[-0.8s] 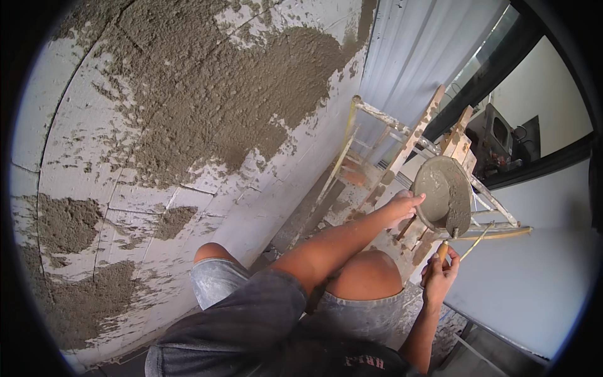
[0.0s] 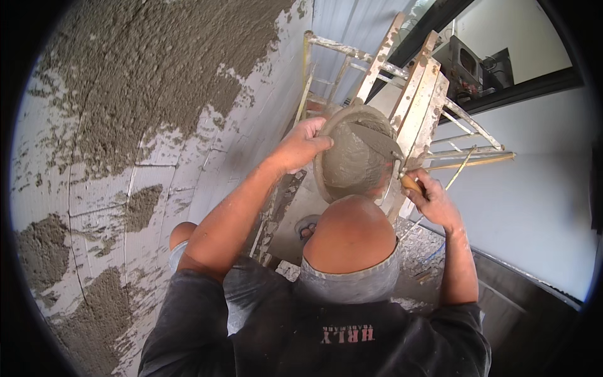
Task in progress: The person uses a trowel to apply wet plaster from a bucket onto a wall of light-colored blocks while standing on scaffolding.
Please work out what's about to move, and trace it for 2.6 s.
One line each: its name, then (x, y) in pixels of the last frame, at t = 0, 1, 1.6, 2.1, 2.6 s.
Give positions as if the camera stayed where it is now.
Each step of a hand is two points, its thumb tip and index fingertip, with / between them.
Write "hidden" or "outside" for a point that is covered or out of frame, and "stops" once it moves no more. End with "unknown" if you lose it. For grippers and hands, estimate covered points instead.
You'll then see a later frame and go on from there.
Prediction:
round plaster bucket: (356, 158) (323, 161) (277, 141) (181, 230) (194, 247)
wooden-handled trowel: (391, 156) (344, 179) (352, 134) (473, 67) (185, 1)
left hand: (330, 143)/(338, 134) (296, 153)/(299, 146) (243, 164)/(240, 158) (166, 270)/(155, 254) (183, 284)/(177, 270)
right hand: (406, 192)/(407, 178) (370, 207)/(366, 195) (384, 166)/(370, 155) (438, 60)/(453, 66) (184, 52)/(187, 34)

